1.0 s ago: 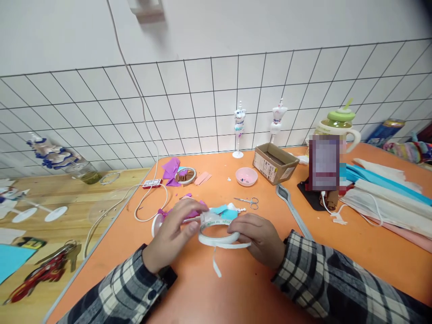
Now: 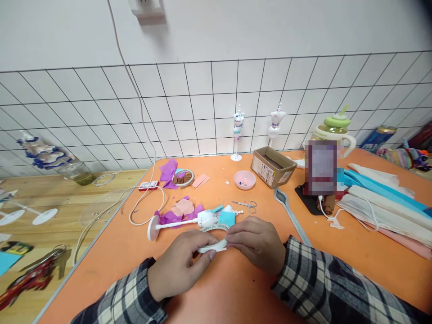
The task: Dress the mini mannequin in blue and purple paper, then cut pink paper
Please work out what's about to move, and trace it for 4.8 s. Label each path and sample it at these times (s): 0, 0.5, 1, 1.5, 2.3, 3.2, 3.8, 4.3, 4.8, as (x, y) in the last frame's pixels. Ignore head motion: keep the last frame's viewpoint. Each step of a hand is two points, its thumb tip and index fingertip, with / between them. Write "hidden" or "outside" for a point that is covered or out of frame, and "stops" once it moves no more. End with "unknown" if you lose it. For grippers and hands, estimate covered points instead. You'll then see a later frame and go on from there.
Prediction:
white tape roll: (213, 239) (204, 239) (152, 202) (145, 207) (140, 212) stops
left hand: (217, 252)/(222, 252) (215, 253)/(210, 262) (156, 209)/(156, 212) (153, 207)/(152, 207) (217, 235)/(222, 243) (215, 240)/(218, 249) (210, 234)/(216, 239) (210, 232)/(217, 236) (213, 237)/(218, 242)
right hand: (229, 242)/(227, 242) (225, 253)/(224, 255) (232, 304)/(220, 307) (234, 252)/(216, 235) (229, 245)/(217, 233) (227, 255)/(211, 240) (225, 252)/(211, 232) (226, 249)/(212, 229) (226, 253)/(211, 234)

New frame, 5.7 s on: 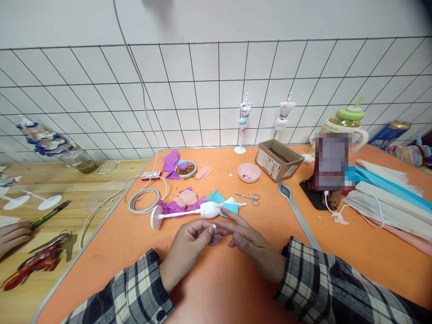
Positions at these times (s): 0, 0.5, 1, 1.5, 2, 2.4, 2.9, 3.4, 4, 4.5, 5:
small white tape piece: (214, 226) (219, 232) (224, 246) (226, 248) (232, 228) (226, 241) (231, 236) (226, 245) (225, 243) (222, 238) (218, 233)
left hand: (218, 227)/(219, 237) (219, 235)/(218, 245) (221, 251)/(222, 262) (220, 257)/(220, 264) (224, 246)/(228, 253) (229, 246)/(231, 261) (228, 257)/(231, 269) (232, 250)/(231, 261) (224, 248)/(230, 259) (212, 239)/(208, 238) (217, 261)/(243, 249)
right hand: (233, 236)/(216, 223) (232, 233)/(225, 224) (228, 247)/(227, 249) (226, 249)/(230, 248) (231, 228)/(232, 231) (228, 240)/(229, 244) (228, 235)/(232, 239) (228, 239)/(231, 246) (233, 239)/(235, 247) (244, 218)/(232, 221) (253, 218)/(262, 184)

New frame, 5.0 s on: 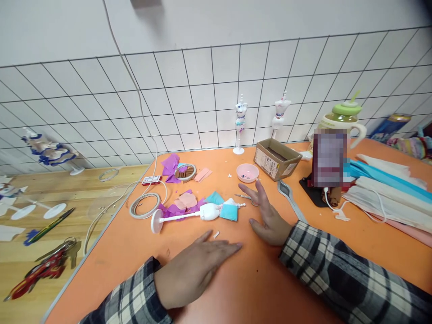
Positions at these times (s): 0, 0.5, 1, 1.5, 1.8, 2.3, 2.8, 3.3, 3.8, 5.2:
white mini mannequin with blue top: (203, 212) (206, 214) (213, 210) (211, 212) (205, 215) (205, 216) (206, 216) (206, 216) (206, 216) (199, 178)
blue paper piece: (226, 210) (225, 210) (225, 211) (228, 213) (227, 217) (229, 216) (230, 216) (230, 216) (228, 217) (189, 147)
left hand: (217, 264)/(243, 250) (221, 196)/(210, 196) (222, 201)/(223, 204) (223, 218)/(227, 212) (222, 222)/(228, 214) (218, 216)/(227, 214) (224, 224)/(229, 219) (224, 225)/(228, 220) (224, 224)/(227, 220) (185, 163)/(197, 158)
right hand: (252, 218)/(259, 184) (231, 205)/(243, 170) (229, 208)/(241, 172) (234, 201)/(238, 174) (250, 221)/(236, 213) (248, 226)/(229, 223) (248, 225)/(230, 221) (247, 224)/(228, 219) (240, 226)/(229, 224) (206, 208)/(201, 203)

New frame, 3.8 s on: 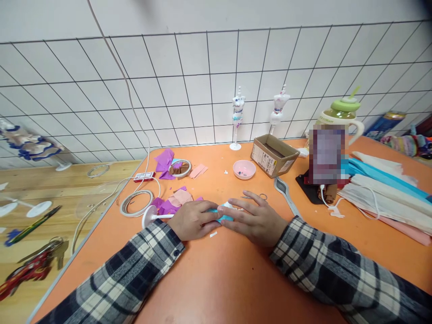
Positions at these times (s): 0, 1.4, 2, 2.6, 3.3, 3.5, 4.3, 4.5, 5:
white tape roll: (137, 202) (137, 202) (137, 202) (137, 202) (137, 202) (139, 201) (149, 192) (165, 196) (167, 199)
white mini mannequin with blue top: (200, 214) (193, 175) (191, 181) (220, 156) (216, 156) stops
blue paper piece: (223, 215) (180, 140) (174, 149) (217, 134) (212, 134) stops
long purple paper strip: (168, 206) (168, 206) (168, 206) (182, 209) (183, 215) (185, 213) (191, 212) (191, 208) (199, 206)
left hand: (219, 222)/(222, 217) (176, 159)/(190, 153) (183, 160)/(186, 169) (179, 218)/(181, 209) (180, 215)/(183, 206) (165, 202)/(167, 202) (154, 202)/(147, 206) (168, 206)/(164, 213) (172, 205)/(173, 196)
right hand: (235, 224)/(224, 222) (200, 206)/(195, 200) (205, 210)/(199, 204) (221, 176)/(217, 175) (224, 180)/(218, 167) (233, 190)/(224, 182) (214, 216)/(218, 212) (211, 225)/(204, 209) (223, 209)/(210, 210)

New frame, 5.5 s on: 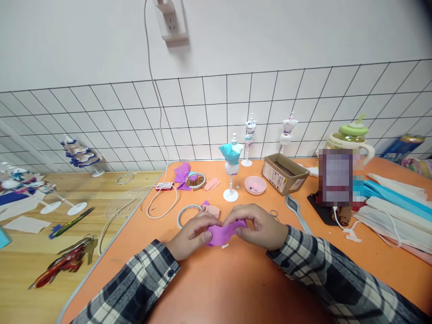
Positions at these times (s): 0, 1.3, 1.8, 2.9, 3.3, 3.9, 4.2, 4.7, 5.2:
long purple paper strip: (223, 232) (246, 229) (244, 225) (238, 228) stops
left hand: (211, 234)/(220, 231) (211, 239)/(213, 240) (205, 231)/(207, 234) (199, 231)/(199, 234) (198, 230)/(194, 234) (225, 261)/(226, 231) (225, 266)/(226, 233) (230, 263)/(230, 235) (238, 260)/(234, 237)
right hand: (240, 231)/(224, 232) (237, 247)/(231, 237) (233, 233)/(229, 226) (231, 228)/(236, 232) (233, 231)/(236, 233) (232, 230)/(235, 232) (237, 237)/(238, 230) (243, 228)/(245, 232) (242, 229)/(244, 232)

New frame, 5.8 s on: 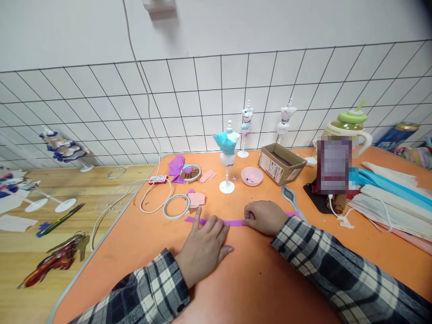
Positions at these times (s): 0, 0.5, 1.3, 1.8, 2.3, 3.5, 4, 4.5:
left hand: (234, 248)/(231, 228) (229, 240)/(219, 236) (230, 251)/(225, 230) (237, 261)/(229, 227) (237, 254)/(230, 229) (213, 225)/(223, 223) (224, 232)/(218, 233) (241, 258)/(240, 229)
right hand: (245, 222)/(249, 221) (247, 225)/(246, 223) (245, 228)/(248, 226) (251, 225)/(253, 225) (257, 228)/(257, 228) (257, 220)/(255, 223) (253, 220)/(253, 223) (253, 220)/(251, 223)

